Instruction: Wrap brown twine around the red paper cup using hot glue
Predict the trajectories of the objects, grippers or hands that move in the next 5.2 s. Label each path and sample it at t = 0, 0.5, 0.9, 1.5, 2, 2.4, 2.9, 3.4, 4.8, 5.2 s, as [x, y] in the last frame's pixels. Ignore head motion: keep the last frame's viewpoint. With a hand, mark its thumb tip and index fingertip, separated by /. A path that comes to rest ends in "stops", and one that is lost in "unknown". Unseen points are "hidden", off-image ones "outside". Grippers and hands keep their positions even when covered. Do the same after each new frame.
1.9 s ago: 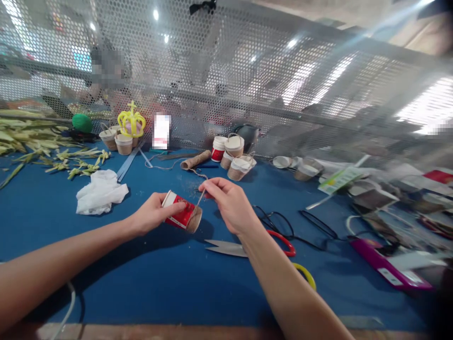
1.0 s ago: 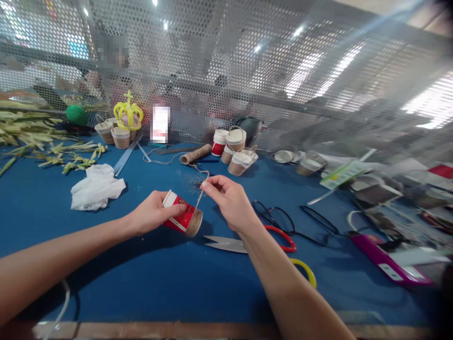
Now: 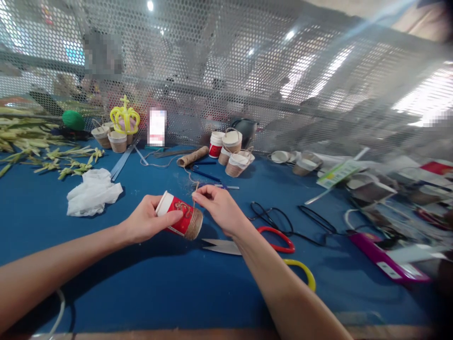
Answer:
red paper cup: [180, 216] [180, 214] [176, 201] [172, 202] [175, 203] [175, 205] [179, 215] [180, 221] [174, 207] [172, 204]
blue hot glue gun: [221, 187] [221, 187] [221, 187] [221, 187] [221, 187] [221, 187] [221, 187] [221, 187] [224, 184] [220, 204]
brown twine strand: [195, 198] [192, 194] [189, 184] [180, 183] [182, 183] [182, 183] [177, 187] [175, 185] [172, 181] [170, 179]
left hand: [185, 213]/[182, 216] [184, 213]/[183, 214] [180, 205]/[180, 209] [179, 196]/[185, 195] [180, 201]/[185, 199] [181, 203]/[184, 204] [187, 215]/[187, 221] [185, 210]/[178, 220] [178, 201]/[175, 210] [175, 197]/[176, 206]
right hand: [192, 193]/[194, 198] [188, 194]/[191, 200] [197, 184]/[194, 197] [189, 197]/[191, 200] [189, 204]/[194, 200] [192, 202]/[195, 200] [191, 202]/[174, 201] [189, 202]/[171, 206] [211, 198]/[210, 203] [212, 214]/[225, 230]

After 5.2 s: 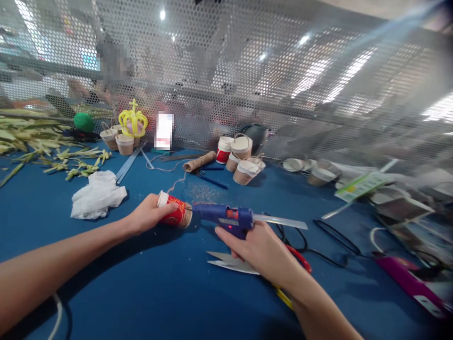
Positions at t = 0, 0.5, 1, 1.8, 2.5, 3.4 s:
left hand: [179, 205]/[179, 214] [180, 205]/[187, 208] [180, 206]/[187, 210] [180, 206]/[186, 211] [181, 210]/[183, 218] [180, 216]/[172, 227]
right hand: [218, 226]/[232, 245] [218, 228]/[215, 234] [220, 231]/[218, 236] [219, 231]/[217, 236] [222, 233]/[219, 239] [217, 224]/[239, 250]

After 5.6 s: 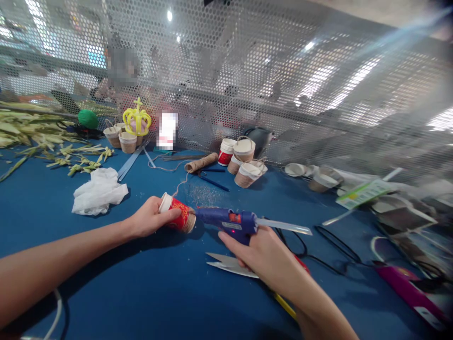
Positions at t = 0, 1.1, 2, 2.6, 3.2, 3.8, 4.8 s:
red paper cup: [178, 214] [178, 213] [179, 215] [177, 210] [178, 213] [183, 224] [184, 228]
blue hot glue gun: hidden [232, 224] [235, 215] [236, 216] [226, 194] [222, 196] [222, 196]
brown twine strand: [179, 186] [179, 185] [182, 186] [179, 184] [179, 186] [183, 190] [201, 211]
left hand: [181, 210]/[179, 222] [182, 209]/[188, 214] [181, 217]/[170, 227] [180, 208]/[175, 220] [182, 212]/[176, 222] [184, 225]/[169, 234] [188, 224]/[180, 233]

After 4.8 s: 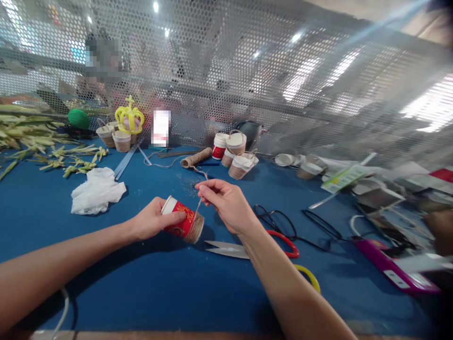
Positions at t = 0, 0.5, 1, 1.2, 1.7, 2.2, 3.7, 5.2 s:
red paper cup: [183, 220] [184, 220] [184, 217] [177, 204] [174, 202] [175, 203] [172, 205] [185, 215]
brown twine strand: [199, 203] [199, 202] [197, 195] [193, 182] [191, 182] [191, 184] [190, 184] [198, 195]
left hand: [187, 215]/[180, 225] [189, 220]/[182, 228] [188, 216]/[183, 224] [180, 194]/[180, 200] [181, 195]/[184, 196] [181, 198]/[184, 197] [179, 196]/[181, 198] [188, 212]/[186, 216]
right hand: [199, 188]/[197, 188] [196, 192]/[194, 193] [192, 196]/[190, 197] [200, 192]/[202, 199] [187, 205]/[187, 205] [188, 206]/[189, 207] [187, 208]/[187, 208] [194, 194]/[192, 198]

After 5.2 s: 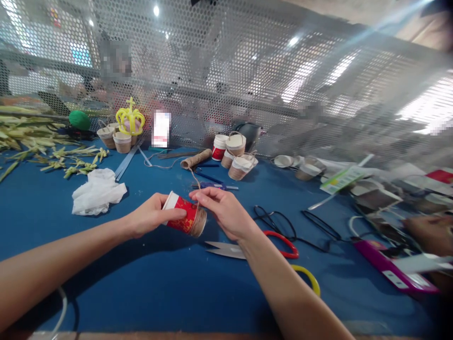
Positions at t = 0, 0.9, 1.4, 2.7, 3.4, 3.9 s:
red paper cup: [185, 215] [182, 204] [176, 201] [183, 214] [176, 211] [175, 209]
brown twine strand: [198, 195] [191, 184] [188, 184] [184, 187] [174, 182] [173, 182]
left hand: [188, 212]/[186, 216] [185, 202]/[186, 203] [180, 194]/[183, 196] [190, 212]/[185, 219] [181, 201]/[177, 212] [178, 198]/[172, 210]
right hand: [194, 194]/[193, 198] [199, 190]/[195, 196] [187, 204]/[192, 205] [196, 190]/[182, 195] [230, 179]/[227, 178] [223, 193]/[224, 190]

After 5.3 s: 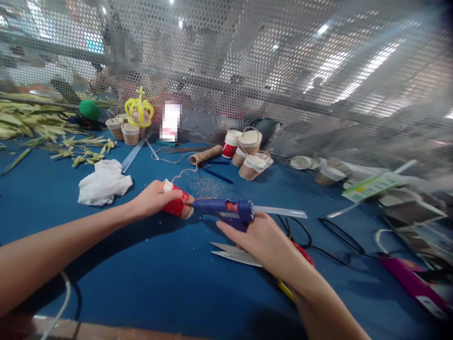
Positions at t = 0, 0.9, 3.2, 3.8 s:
blue hot glue gun: [229, 210] [233, 207] [234, 205] [237, 189]
left hand: [183, 194]/[183, 203] [186, 198]/[184, 208] [184, 202]/[176, 213] [186, 204]/[171, 213]
right hand: [220, 219]/[230, 235] [222, 217]/[239, 239] [222, 214]/[238, 236] [227, 198]/[232, 203]

